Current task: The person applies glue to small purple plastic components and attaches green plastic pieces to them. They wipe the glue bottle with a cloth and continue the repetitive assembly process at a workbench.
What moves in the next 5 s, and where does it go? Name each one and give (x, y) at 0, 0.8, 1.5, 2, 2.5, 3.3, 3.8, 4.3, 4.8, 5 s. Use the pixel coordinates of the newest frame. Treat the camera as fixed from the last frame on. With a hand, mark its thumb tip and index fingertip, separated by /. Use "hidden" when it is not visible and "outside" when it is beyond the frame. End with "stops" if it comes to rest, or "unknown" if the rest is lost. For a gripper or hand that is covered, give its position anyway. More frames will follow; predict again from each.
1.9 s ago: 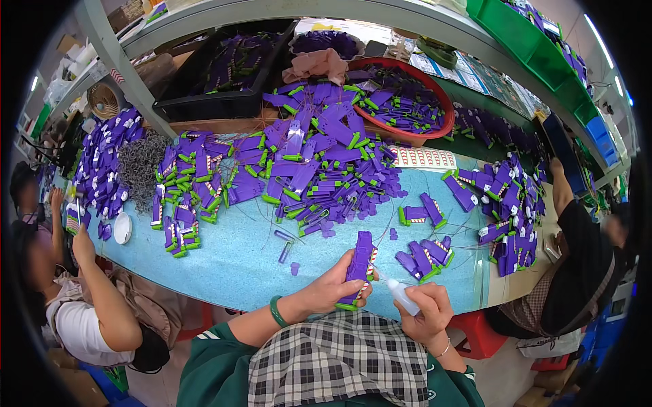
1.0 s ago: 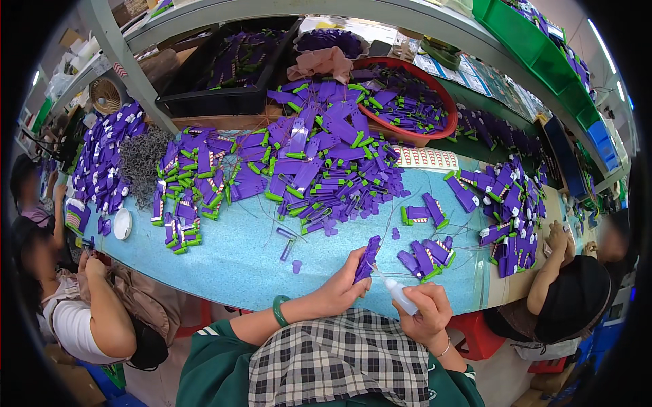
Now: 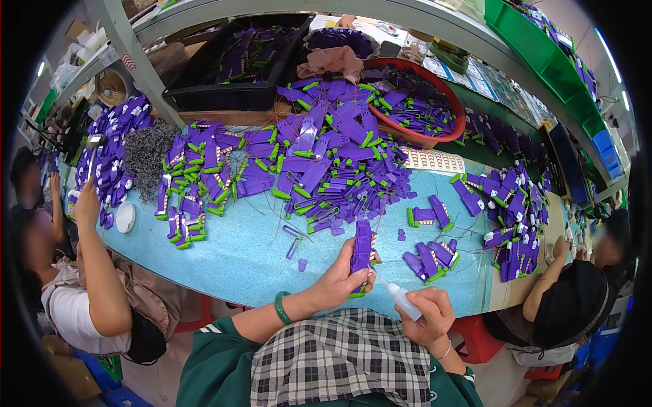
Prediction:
small white glue bottle: (404, 301) (397, 299) (415, 298) (435, 318) (448, 319) (456, 319) (457, 320) (455, 320) (458, 317) (446, 314)
purple and green plastic toy parts: (362, 254) (363, 250) (194, 127) hidden hidden hidden hidden hidden hidden hidden
bunch of purple and green plastic toy parts: (431, 260) (431, 260) (431, 260) (443, 260) (432, 265) (390, 257) stops
purple toy part with green end: (422, 217) (422, 217) (422, 217) (422, 217) (422, 217) (427, 212) (445, 259) (430, 262) (369, 241) (350, 232)
purple toy part with green end: (441, 212) (441, 212) (441, 212) (441, 212) (441, 212) (441, 212) (444, 237) (430, 258) (375, 252) (371, 251)
left hand: (370, 271)/(371, 244) (365, 270)/(363, 236) (199, 136)/(188, 116) (419, 266)/(428, 257) (422, 292)/(437, 280) (423, 221)/(424, 213) (438, 265)/(434, 257) (417, 272)/(418, 266) (366, 271)/(361, 257) (359, 267)/(355, 251)
right hand: (395, 304)/(408, 296) (391, 302)/(401, 293) (406, 299)/(422, 292) (424, 317)/(445, 315) (437, 319)/(458, 317) (444, 317)/(463, 316) (446, 318)/(465, 317) (445, 320)/(464, 316) (447, 317)/(466, 312) (435, 313)/(453, 310)

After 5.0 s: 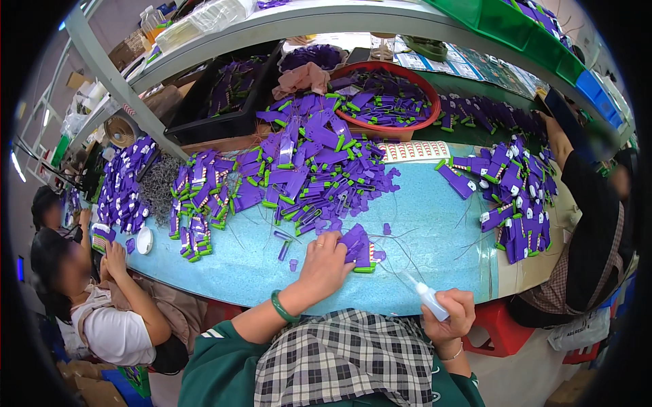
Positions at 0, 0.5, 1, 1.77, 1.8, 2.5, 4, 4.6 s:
small white glue bottle: (432, 301) (402, 303) (393, 286) (391, 283) (390, 283) (389, 281) (383, 285) (384, 288)
bunch of purple and green plastic toy parts: (357, 250) (349, 259) (337, 265) (332, 264) (332, 264) (331, 265) (336, 263) (327, 264)
left hand: (349, 265)/(343, 249) (351, 274)/(352, 254) (358, 277)/(368, 259) (356, 274)/(370, 261) (356, 274)/(371, 263) (354, 276)/(371, 267) stops
right hand: (421, 302)/(437, 296) (395, 306)/(406, 298) (387, 290)/(396, 280) (386, 287)/(393, 275) (387, 287)/(393, 275) (387, 285)/(392, 274) (381, 288)/(384, 278) (383, 293)/(387, 282)

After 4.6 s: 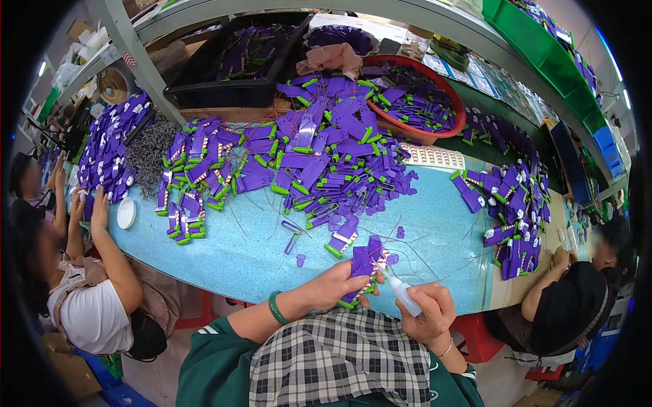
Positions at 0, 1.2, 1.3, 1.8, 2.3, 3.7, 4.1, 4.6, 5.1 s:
small white glue bottle: (403, 295) (395, 298) (395, 298) (397, 299) (396, 297) (403, 296) (411, 298) (421, 307) (438, 313)
bunch of purple and green plastic toy parts: (362, 272) (366, 265) (366, 266) (351, 256) (352, 258) (211, 140) (215, 139) hidden hidden
purple toy part with green end: (342, 237) (342, 237) (342, 237) (342, 237) (342, 237) (342, 237) (342, 237) (343, 222) (376, 282)
left hand: (370, 277)/(381, 271) (372, 277)/(378, 257) (372, 276)/(378, 257) (365, 266)/(373, 256) (365, 272)/(373, 260) (223, 153)/(219, 147) (265, 157)/(260, 143) (345, 231)/(344, 219) (373, 296)/(372, 286)
right hand: (399, 300)/(410, 291) (401, 304)/(397, 292) (402, 306)/(396, 293) (393, 300)/(402, 295) (396, 301)/(398, 291) (397, 298)/(408, 291) (403, 300)/(417, 294) (411, 307)/(428, 302) (424, 313)/(446, 310)

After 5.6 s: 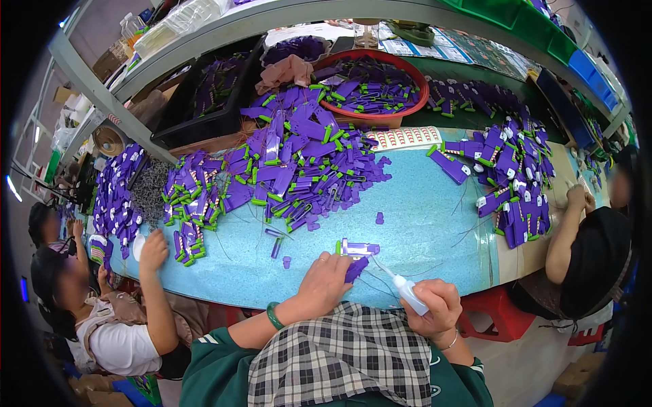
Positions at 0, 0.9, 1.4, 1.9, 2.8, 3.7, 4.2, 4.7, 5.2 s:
small white glue bottle: (411, 295) (397, 291) (387, 285) (380, 280) (377, 284) (377, 285) (377, 288) (373, 285) (371, 289)
purple toy part with green end: (356, 270) (342, 263) (342, 271) (344, 275) (350, 266) (336, 269) (338, 261) (340, 261) (335, 266)
purple toy part with green end: (356, 248) (345, 257) (341, 254) (345, 259) (349, 255) (332, 253) stops
left hand: (349, 284)/(349, 267) (340, 273)/(338, 254) (353, 266)/(360, 260) (354, 273)/(363, 265) (357, 272)/(359, 259) (343, 268)/(352, 247) (347, 264)/(350, 242) (349, 268)/(351, 245) (343, 268)/(357, 251)
right hand: (402, 295)/(414, 289) (391, 296)/(401, 287) (384, 290)/(388, 279) (383, 284)/(380, 273) (384, 285)/(376, 276) (377, 287)/(377, 277) (374, 292)/(377, 282) (378, 288)/(374, 279) (373, 291)/(370, 281)

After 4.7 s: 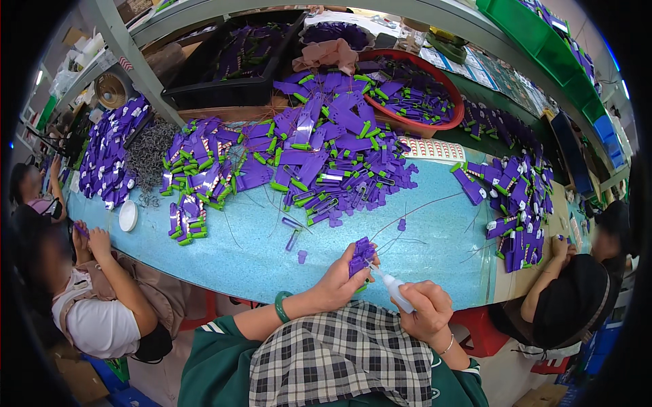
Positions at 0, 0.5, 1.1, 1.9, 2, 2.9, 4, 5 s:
small white glue bottle: (398, 293) (397, 297) (395, 300) (389, 298) (398, 297) (415, 203) (329, 123) (297, 156)
pale pink cloth: (327, 56) (327, 56) (327, 56) (327, 56) (327, 56) (327, 56) (289, 122) (278, 138)
purple toy part with green end: (360, 263) (357, 268) (357, 263) (358, 258) (352, 265) (274, 176) (274, 171) (288, 171)
purple toy part with green end: (364, 253) (364, 255) (360, 251) (361, 250) (358, 251) (272, 168) (271, 164) (288, 167)
left hand: (370, 272)/(373, 248) (370, 272)/(382, 256) (369, 266)/(373, 247) (369, 267)/(372, 248) (367, 265)/(373, 248) (282, 171)/(289, 157) (281, 166)/(284, 155) (300, 184)/(303, 156)
right hand: (400, 295)/(403, 287) (396, 298)/(400, 289) (392, 300)/(397, 294) (387, 300)/(394, 292) (392, 300)/(404, 290) (411, 209)/(410, 185) (313, 133)/(311, 123) (283, 154)/(286, 152)

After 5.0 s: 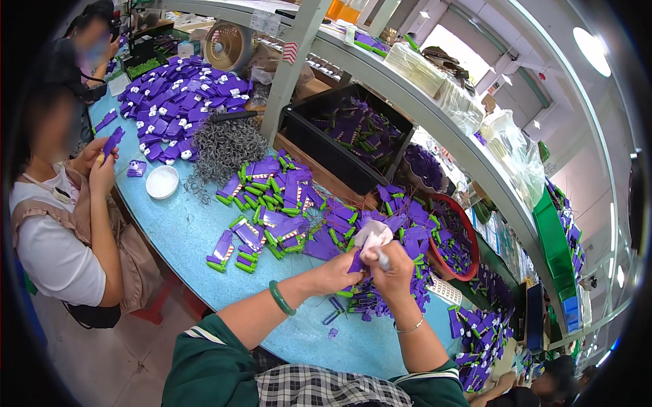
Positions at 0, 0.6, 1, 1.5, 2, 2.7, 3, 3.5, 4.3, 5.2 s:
small white glue bottle: (383, 260) (466, 342) (451, 356) (420, 356) (413, 359) (420, 358) (414, 357) (407, 373) (421, 357) (410, 371)
pale pink cloth: (373, 237) (428, 327) (417, 342) (422, 333) (414, 303) (422, 328) (421, 327) (427, 294) (425, 335) (425, 299)
purple toy part with green end: (358, 263) (291, 157) hidden hidden hidden hidden hidden hidden hidden hidden
purple toy part with green end: (359, 259) (294, 152) hidden hidden hidden hidden hidden hidden hidden hidden
left hand: (363, 278)/(375, 258) (293, 170)/(288, 154) (370, 240)/(374, 236) (425, 334)/(429, 330) (420, 301)/(424, 300) (427, 330)/(431, 330) (426, 324)/(431, 324) (426, 277)/(435, 268) (430, 331)/(435, 335) (431, 291)/(437, 290)
right hand: (371, 252)/(376, 253) (457, 331)/(459, 332) (440, 348)/(443, 344) (414, 353)/(424, 344) (410, 355)/(401, 357) (429, 348)/(414, 354) (424, 348)/(409, 355) (414, 369)/(404, 381) (427, 355)/(419, 367) (417, 366)/(405, 379)

